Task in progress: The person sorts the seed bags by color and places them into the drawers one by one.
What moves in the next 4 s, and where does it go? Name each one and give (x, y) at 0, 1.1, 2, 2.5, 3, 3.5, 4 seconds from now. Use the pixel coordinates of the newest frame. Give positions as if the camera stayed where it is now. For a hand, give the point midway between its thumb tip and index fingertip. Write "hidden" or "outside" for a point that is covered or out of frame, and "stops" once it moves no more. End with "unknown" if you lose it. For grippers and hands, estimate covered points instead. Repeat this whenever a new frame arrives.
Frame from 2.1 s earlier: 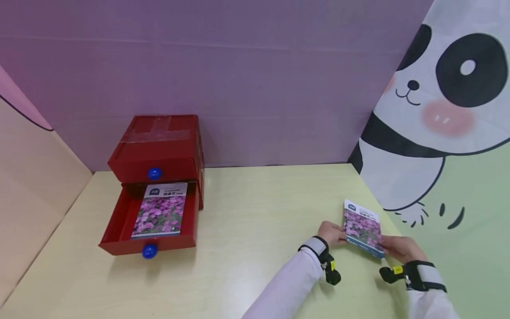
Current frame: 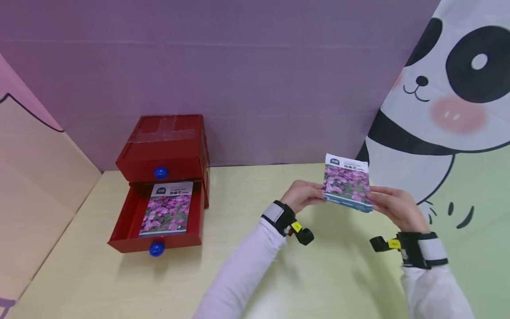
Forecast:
stack of pink flower seed bags: (347, 183) (308, 169) (266, 170) (244, 175) (222, 183) (205, 194) (190, 205)
left hand: (327, 192) (288, 180) (246, 183) (223, 190) (201, 199) (178, 212) (163, 223)
right hand: (369, 191) (328, 176) (289, 175) (268, 178) (248, 186) (231, 194) (216, 201)

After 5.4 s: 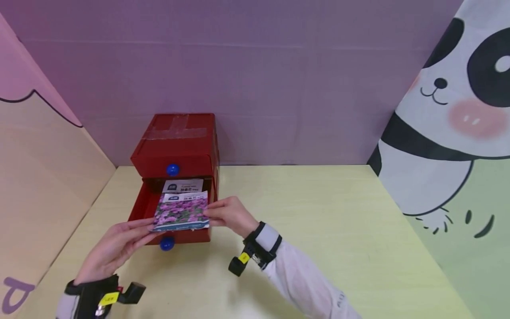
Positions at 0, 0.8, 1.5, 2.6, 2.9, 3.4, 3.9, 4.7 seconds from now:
stack of pink flower seed bags: (182, 212) (181, 209) (181, 201) (179, 210) (180, 206) stops
left hand: (152, 221) (151, 215) (148, 205) (146, 202) (147, 200) (143, 211) (144, 227) (145, 241)
right hand: (205, 211) (201, 209) (196, 200) (198, 193) (202, 187) (212, 168) (216, 155) (210, 152)

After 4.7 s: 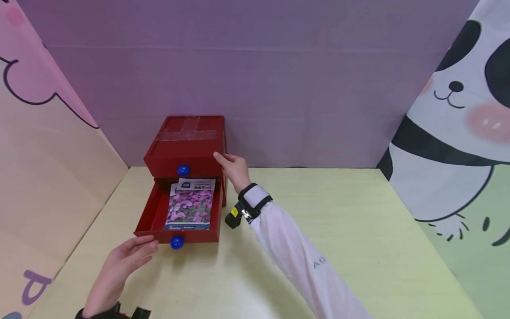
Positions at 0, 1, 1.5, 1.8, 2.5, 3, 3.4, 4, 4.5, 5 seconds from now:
red drawer with blue knob: (180, 224) (180, 224) (180, 224) (180, 224) (181, 218) (182, 211) (184, 208) (186, 199) (188, 194) (189, 190)
left hand: (156, 239) (174, 241) (173, 238) (174, 237) (174, 227) (177, 219) (178, 214) (183, 202) (186, 195) (188, 190)

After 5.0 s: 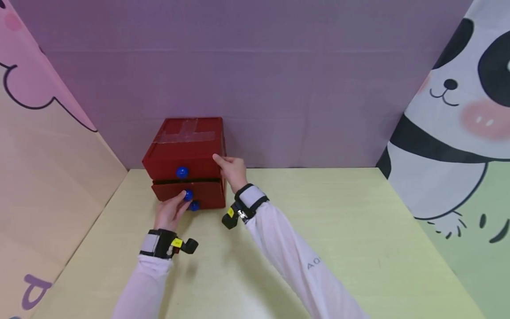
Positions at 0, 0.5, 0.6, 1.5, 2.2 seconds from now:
right hand: (217, 156) (217, 156) (217, 156) (217, 156) (230, 152)

